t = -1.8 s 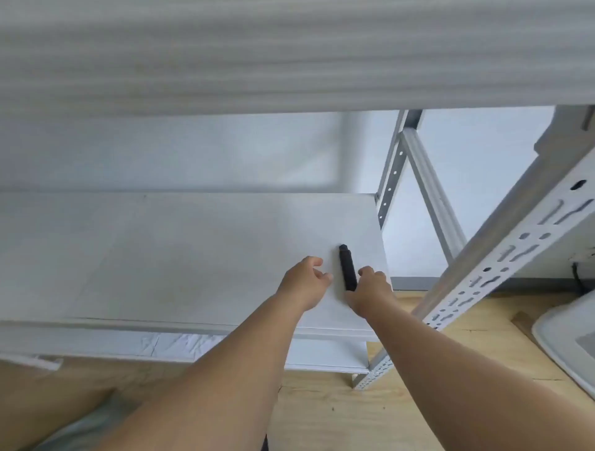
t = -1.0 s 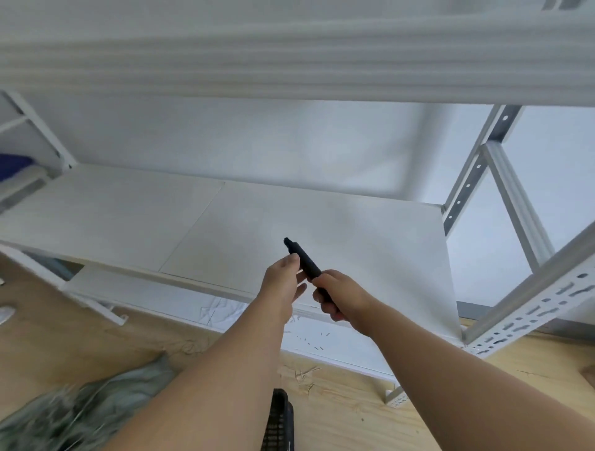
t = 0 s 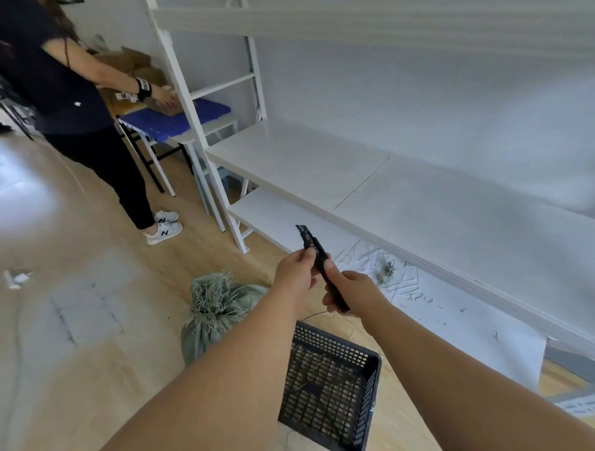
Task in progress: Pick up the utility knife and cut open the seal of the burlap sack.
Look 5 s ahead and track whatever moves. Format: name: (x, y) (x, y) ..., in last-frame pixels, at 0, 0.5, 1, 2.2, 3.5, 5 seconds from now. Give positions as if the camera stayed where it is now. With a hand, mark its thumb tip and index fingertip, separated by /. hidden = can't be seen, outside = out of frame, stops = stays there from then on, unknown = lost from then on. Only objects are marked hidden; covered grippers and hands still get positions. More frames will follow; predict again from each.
black utility knife: (323, 266) (283, 303) (238, 312) (253, 305) (244, 317) (242, 306)
green woven sack: (218, 316) (218, 316) (218, 316) (231, 334) (226, 346) (227, 344)
left hand: (312, 250)/(326, 252) (271, 280)/(280, 284) (204, 318)/(205, 314) (231, 308)/(230, 298) (226, 316)/(225, 310) (232, 320)/(231, 320)
right hand: (326, 258)/(323, 288) (276, 288)/(273, 307) (221, 309)/(228, 314) (243, 310)/(245, 304) (231, 318)/(232, 312) (229, 309)/(228, 304)

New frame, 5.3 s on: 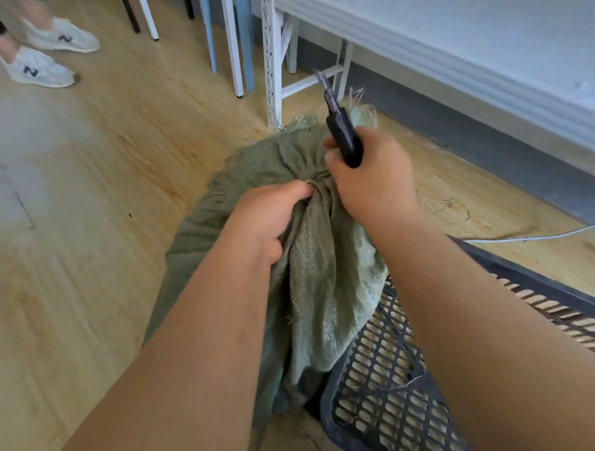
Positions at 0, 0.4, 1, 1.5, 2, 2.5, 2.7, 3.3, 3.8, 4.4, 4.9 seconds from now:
black utility knife: (350, 149) (346, 129) (347, 176) (369, 227) (350, 219) (345, 211) (345, 210) (336, 205) (328, 194) (321, 196) (322, 197)
green woven sack: (293, 265) (301, 245) (303, 270) (300, 274) (296, 277) (294, 278) (296, 278) (295, 279) stops
left hand: (318, 190)/(317, 196) (305, 158)/(320, 154) (316, 185)/(315, 182) (314, 177)/(314, 178) (312, 176)/(311, 178) (306, 172)/(305, 170) (306, 174)/(305, 170) (304, 179)/(302, 176) (306, 177)/(303, 176) (298, 176)/(297, 173) (296, 172)/(299, 171)
right hand: (329, 149)/(326, 140) (305, 136)/(300, 129) (324, 184)/(324, 176) (343, 178)/(351, 193) (332, 202)/(341, 194) (326, 203)/(333, 192) (327, 204)/(334, 193) (325, 205)/(330, 194) (322, 195)/(323, 189) (323, 205)/(321, 195) (320, 200)/(323, 190)

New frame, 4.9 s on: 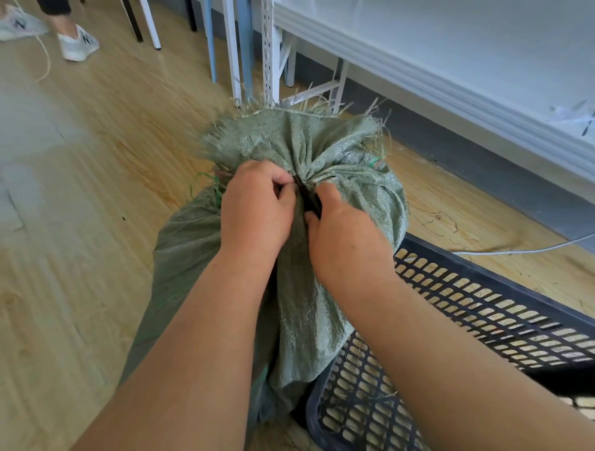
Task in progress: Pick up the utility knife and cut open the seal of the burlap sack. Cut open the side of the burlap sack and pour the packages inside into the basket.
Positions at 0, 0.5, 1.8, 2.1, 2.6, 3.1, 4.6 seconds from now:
black utility knife: (313, 205) (329, 205) outside outside outside (534, 187) (506, 182)
green woven sack: (282, 284) (278, 283) (355, 140) (355, 140) (355, 140) (355, 140) (293, 256)
left hand: (289, 180)/(292, 179) (283, 174)/(287, 172) outside outside outside (537, 234)/(533, 230) (413, 243)/(449, 210)
right hand: (311, 207)/(314, 198) (293, 187)/(319, 183) outside outside outside (542, 141)/(498, 157) (470, 187)/(480, 177)

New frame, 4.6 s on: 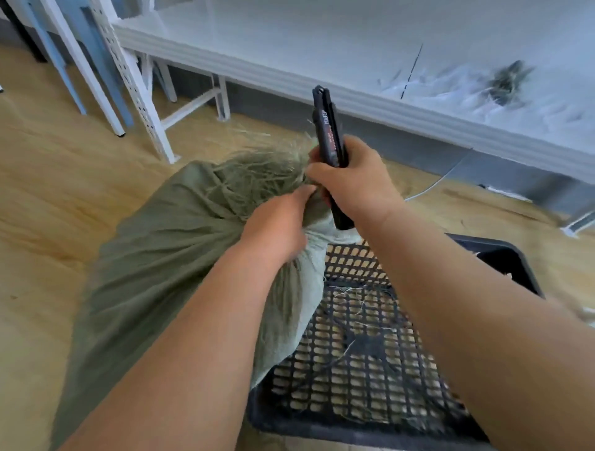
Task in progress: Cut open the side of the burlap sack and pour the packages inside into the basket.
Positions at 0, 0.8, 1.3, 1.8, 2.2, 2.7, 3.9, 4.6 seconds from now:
black utility knife: (333, 156) (355, 218) (387, 233) (366, 280) (414, 264) (371, 215) (352, 255) (334, 128)
green woven sack: (186, 274) (253, 296) (256, 317) (257, 311) (268, 308) (272, 305) (265, 338) (199, 287)
left hand: (294, 225)/(315, 188) (382, 309)/(391, 294) (373, 386)/(373, 366) (330, 344)/(333, 308) (327, 380)/(329, 350) (356, 362)/(361, 347) (222, 140)/(229, 135) (391, 221)/(398, 218)
right hand: (311, 167)/(314, 157) (351, 236)/(353, 220) (373, 248)/(378, 237) (343, 298)/(354, 280) (401, 283)/(409, 267) (365, 228)/(360, 207) (334, 272)/(342, 263) (313, 151)/(317, 143)

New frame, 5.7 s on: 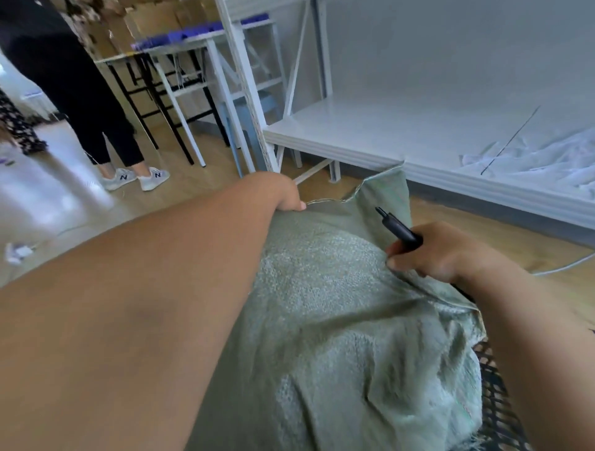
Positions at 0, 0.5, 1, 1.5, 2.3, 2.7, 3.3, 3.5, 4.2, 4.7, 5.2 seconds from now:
black utility knife: (409, 239) (395, 237) (393, 241) (517, 215) outside hidden hidden hidden hidden hidden hidden
green woven sack: (335, 325) (342, 330) (324, 295) (335, 276) (422, 340) hidden hidden hidden hidden hidden hidden
left hand: (304, 205)/(281, 194) (286, 226)/(279, 212) (291, 197)/(292, 200) (331, 198)/(347, 201) (226, 302)/(236, 300) outside unknown
right hand: (389, 262)/(394, 260) (381, 261)/(381, 258) (379, 261)/(378, 257) (512, 230)/(479, 218) outside unknown

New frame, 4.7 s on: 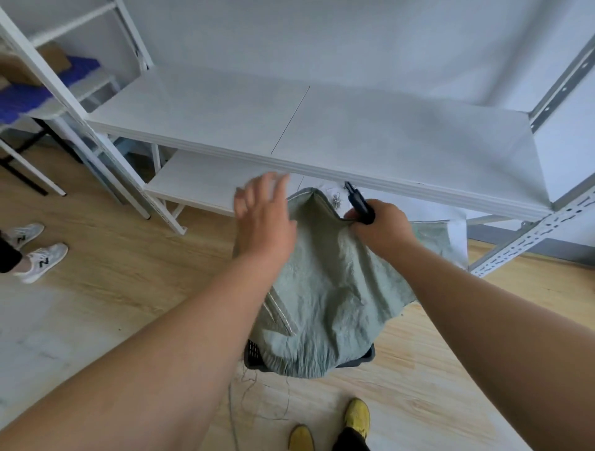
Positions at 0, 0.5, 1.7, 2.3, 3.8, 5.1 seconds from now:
black utility knife: (363, 207) (398, 261) (405, 244) (371, 239) (373, 233) (344, 227)
green woven sack: (325, 288) (309, 312) (335, 301) (317, 301) stops
left hand: (295, 219)/(286, 175) (306, 244)/(307, 240) (342, 236)/(346, 229) (286, 247)/(287, 249) (294, 298)/(297, 294) (307, 261)/(293, 229)
right hand: (358, 226)/(349, 215) (397, 283)/(404, 273) (378, 248)/(384, 229) (361, 247)/(368, 247) (352, 236)/(360, 244) (329, 240)/(332, 235)

